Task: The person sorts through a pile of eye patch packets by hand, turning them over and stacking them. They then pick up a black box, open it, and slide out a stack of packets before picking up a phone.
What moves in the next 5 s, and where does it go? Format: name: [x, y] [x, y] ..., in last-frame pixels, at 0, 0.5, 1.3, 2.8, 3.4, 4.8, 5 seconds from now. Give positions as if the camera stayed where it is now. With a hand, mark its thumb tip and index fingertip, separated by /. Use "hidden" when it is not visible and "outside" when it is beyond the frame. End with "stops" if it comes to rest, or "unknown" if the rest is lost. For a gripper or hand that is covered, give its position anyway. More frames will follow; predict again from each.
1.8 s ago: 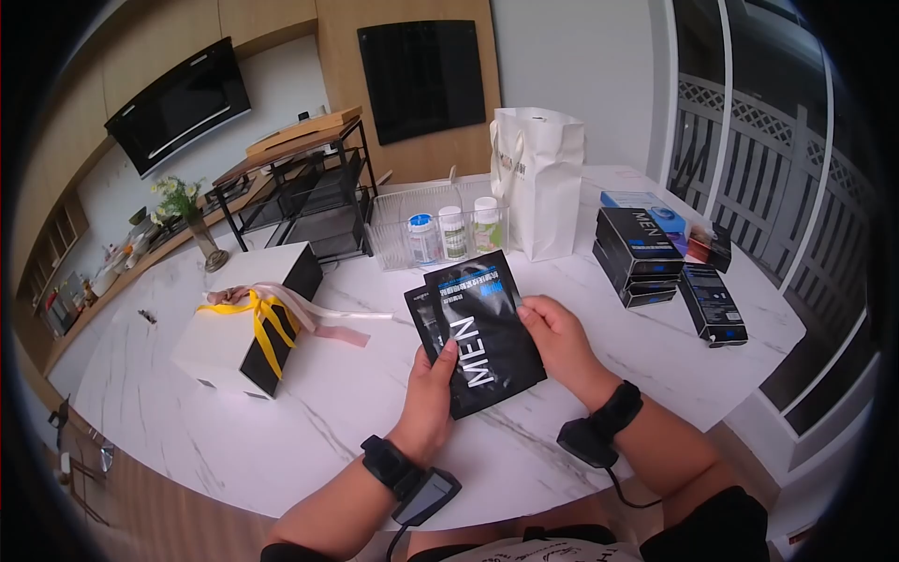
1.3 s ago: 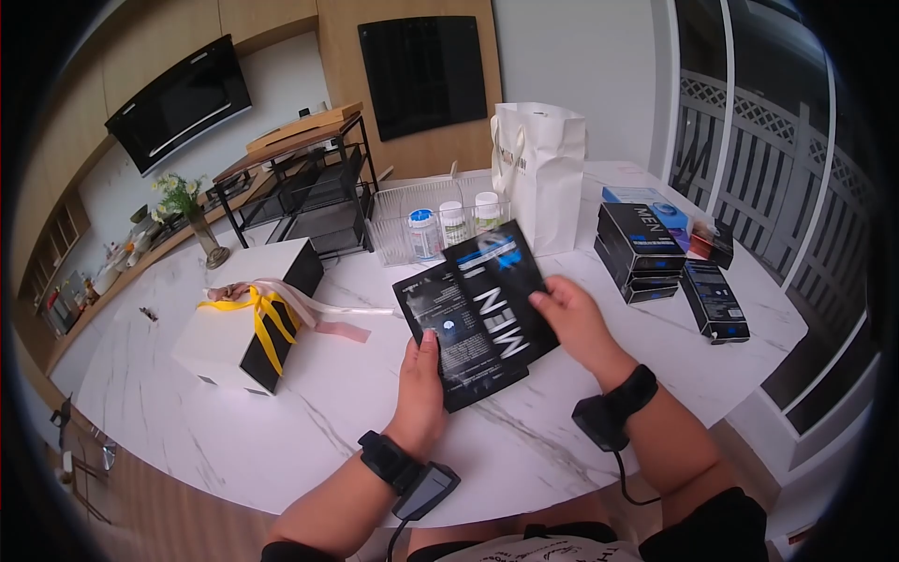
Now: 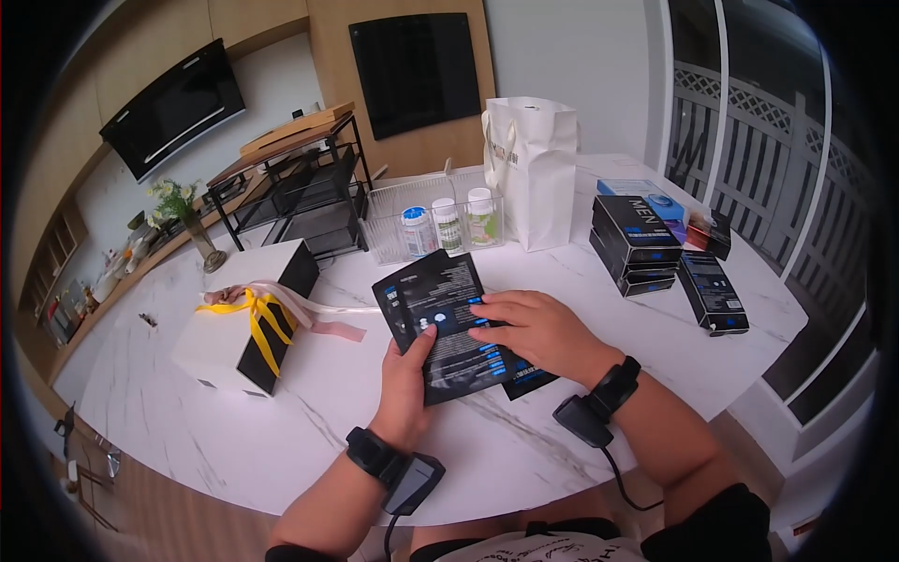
stack of black MEN packets: [421, 323] [415, 320] [438, 321] stops
black MEN packet: [455, 326] [505, 262] [524, 337] [524, 351] [524, 351] hidden hidden
black MEN packet: hidden hidden hidden [505, 260] [603, 307] [536, 377] [536, 377]
black MEN packet: hidden hidden hidden hidden hidden [465, 319] [496, 310]
left hand: [421, 325]/[438, 319] [398, 319]/[409, 314] [428, 324]/[429, 314] [420, 323]/[427, 313] [417, 324]/[423, 313] [431, 325]/[444, 322] [422, 324]/[436, 318]
right hand: [503, 341]/[483, 332] [544, 269]/[537, 274] [526, 339]/[530, 286] [536, 291]/[531, 271] [617, 253]/[610, 252] [498, 326]/[512, 324] [534, 293]/[525, 289]

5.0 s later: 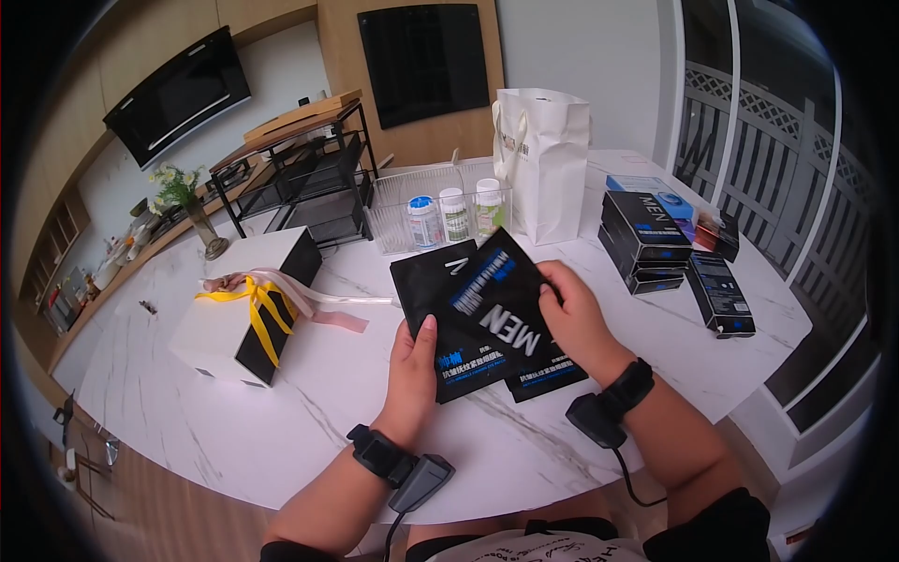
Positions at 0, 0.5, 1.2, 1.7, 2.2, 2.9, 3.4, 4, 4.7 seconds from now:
stack of black MEN packets: [442, 320] [465, 327] [458, 328] [461, 331] [430, 322] [445, 324] [455, 333] stops
black MEN packet: [507, 303] [545, 301] [546, 356] [553, 370] [553, 370] hidden hidden hidden hidden
black MEN packet: hidden hidden hidden hidden [493, 322] [539, 333] [547, 369] hidden hidden
black MEN packet: hidden hidden hidden hidden hidden hidden [469, 331] [527, 293] [534, 351]
left hand: [428, 316]/[442, 310] [441, 322]/[455, 317] [421, 320]/[438, 312] [433, 321]/[447, 314] [439, 321]/[458, 316] [422, 317]/[451, 312] [451, 326]/[464, 324] [437, 321]/[457, 323] [435, 321]/[454, 324]
right hand: [543, 287]/[535, 283] [572, 280]/[563, 286] [510, 323]/[508, 308] [515, 303]/[531, 313] [513, 306]/[511, 316] [541, 316]/[547, 280] [503, 324]/[521, 330] [563, 280]/[556, 264] [513, 300]/[512, 295]

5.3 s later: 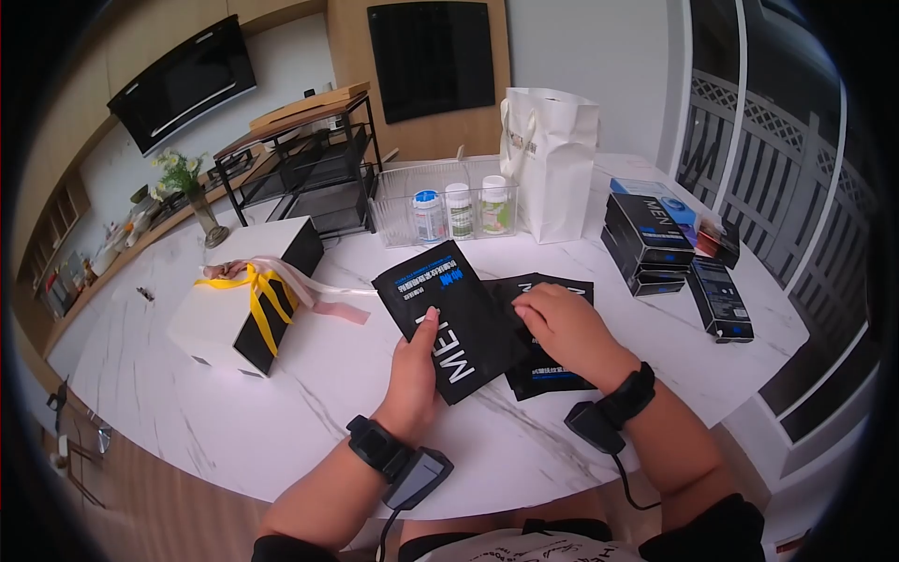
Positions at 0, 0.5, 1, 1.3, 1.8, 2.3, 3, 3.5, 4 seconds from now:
stack of black MEN packets: [448, 322] [454, 324] [450, 323] [450, 323] [450, 322] [448, 321] [465, 329] [482, 334] [454, 325]
black MEN packet: [556, 337] [564, 305] [564, 305] hidden hidden hidden hidden hidden hidden
black MEN packet: hidden [465, 318] [589, 345] [572, 335] [555, 320] [571, 326] [542, 328] [544, 334] [527, 337]
black MEN box: [649, 226] [649, 226] [649, 226] [649, 226] [649, 226] [653, 226] [667, 233] stops
left hand: [433, 309]/[454, 312] [448, 314]/[463, 315] [429, 308]/[458, 315] [428, 308]/[456, 312] [425, 307]/[452, 311] [426, 308]/[453, 312] [440, 312]/[466, 321] [458, 316]/[484, 324] [428, 307]/[456, 314]
right hand: [516, 326]/[525, 310] [508, 322]/[524, 325] [598, 276]/[597, 279] [564, 287]/[570, 288] [549, 277]/[544, 269] [597, 276]/[620, 254] [549, 322]/[563, 299] [523, 322]/[536, 278] [526, 314]/[536, 277]

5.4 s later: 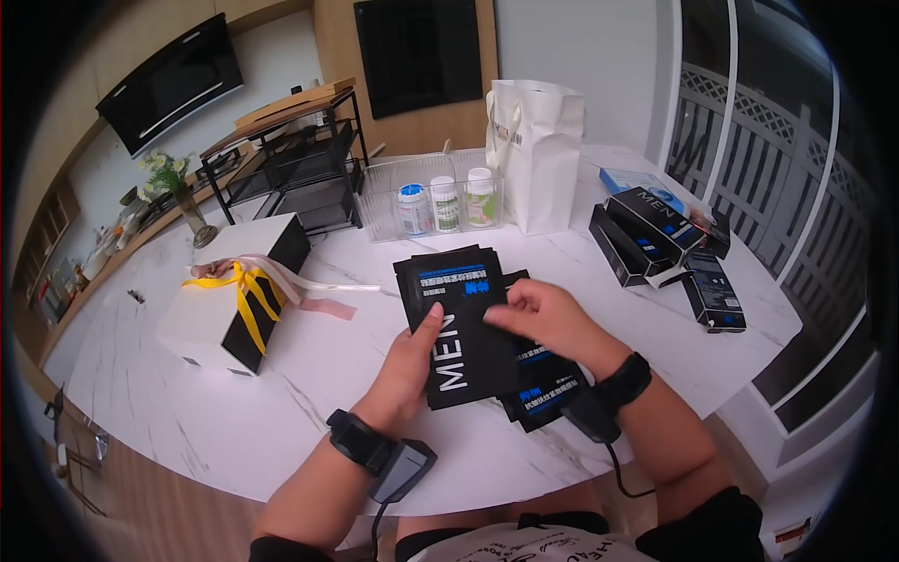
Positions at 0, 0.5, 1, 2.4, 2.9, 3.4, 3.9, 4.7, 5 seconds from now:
stack of black MEN packets: [458, 326] [448, 324] [440, 316] [410, 305] [414, 304] [424, 307] [483, 310] [500, 356] [475, 308]
black MEN packet: hidden [477, 314] [520, 268] [527, 350] [527, 350] hidden hidden hidden hidden
black MEN packet: hidden hidden hidden [475, 277] [553, 278] [527, 339] hidden hidden hidden
left hand: [435, 303]/[458, 320] [430, 301]/[456, 309] [419, 299]/[443, 307] [385, 290]/[424, 288] [391, 292]/[423, 288] [404, 303]/[414, 293] [465, 326]/[464, 305] [481, 344]/[470, 326] [466, 325]/[458, 296]
right hand: [495, 305]/[507, 314] [503, 302]/[510, 311] [560, 249]/[552, 244] [530, 272]/[529, 270] [591, 221]/[579, 220] [528, 284]/[515, 267] [510, 312]/[503, 270] [509, 347]/[516, 316] [491, 317]/[491, 295]

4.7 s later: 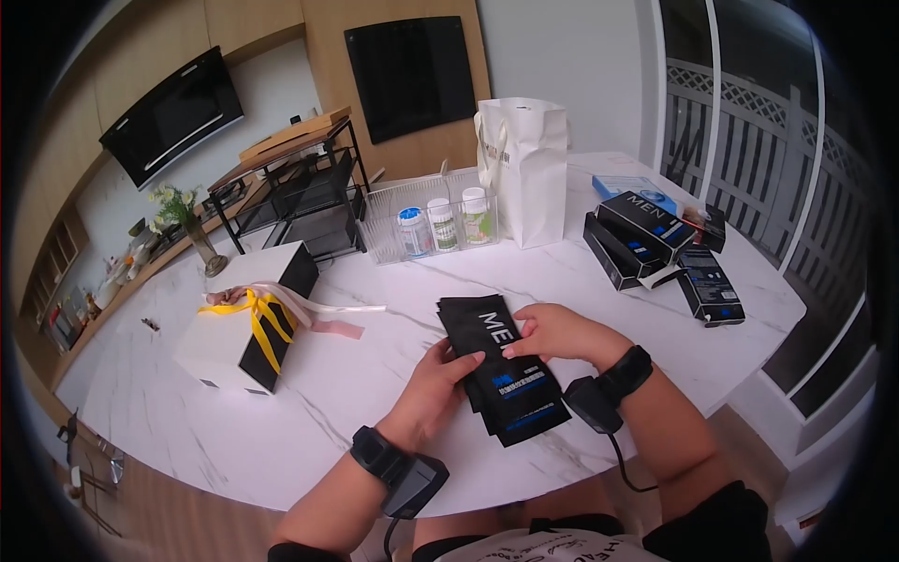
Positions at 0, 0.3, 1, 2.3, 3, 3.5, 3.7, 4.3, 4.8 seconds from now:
stack of black MEN packets: [499, 364] [470, 320] [470, 322] [446, 319] [424, 314] [434, 308] [517, 339] [626, 365] [573, 407]
black box with printed back: [709, 287] [709, 287] [709, 287] [709, 284] [585, 405] [440, 388] [440, 388] [471, 346] [460, 337]
left hand: [478, 353]/[469, 338] [462, 336]/[453, 310] [455, 331]/[418, 283] [443, 331]/[445, 318] [429, 328]/[430, 315] [439, 335]/[441, 310] [507, 387]/[503, 343] [492, 410]/[498, 353] [461, 344]/[459, 342]
right hand: [507, 355]/[514, 326] [485, 327]/[485, 308] [472, 336]/[474, 304] [721, 315]/[719, 300] [653, 455]/[637, 438] [521, 389]/[516, 321] [538, 397]/[540, 350] [645, 394]/[648, 358] [607, 438]/[600, 383]

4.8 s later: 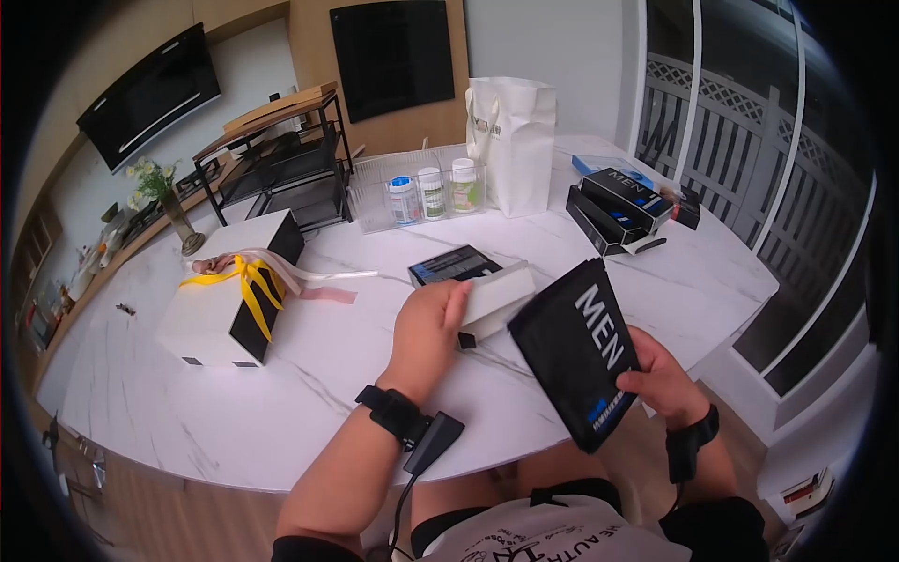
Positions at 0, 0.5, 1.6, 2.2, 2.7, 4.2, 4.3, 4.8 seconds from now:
stack of black MEN packets: [579, 351] [518, 365] [561, 369] [556, 343] [537, 329] hidden hidden hidden
black box with printed back: [469, 287] [484, 270] [480, 286] [482, 276] [472, 236] [435, 266] [434, 268] [468, 247]
left hand: [471, 293]/[465, 294] [453, 281]/[464, 293] [470, 342]/[494, 310] [466, 331]/[497, 311] [449, 296]/[446, 270] [393, 254]/[389, 248] [378, 250]/[379, 245] [404, 263]/[405, 218]
right hand: [616, 378]/[601, 330] [561, 372]/[536, 345] [597, 363]/[573, 344] [579, 329]/[562, 315] [547, 304]/[538, 278] [502, 253]/[475, 237] [502, 259]/[472, 242] [524, 235]/[500, 208]

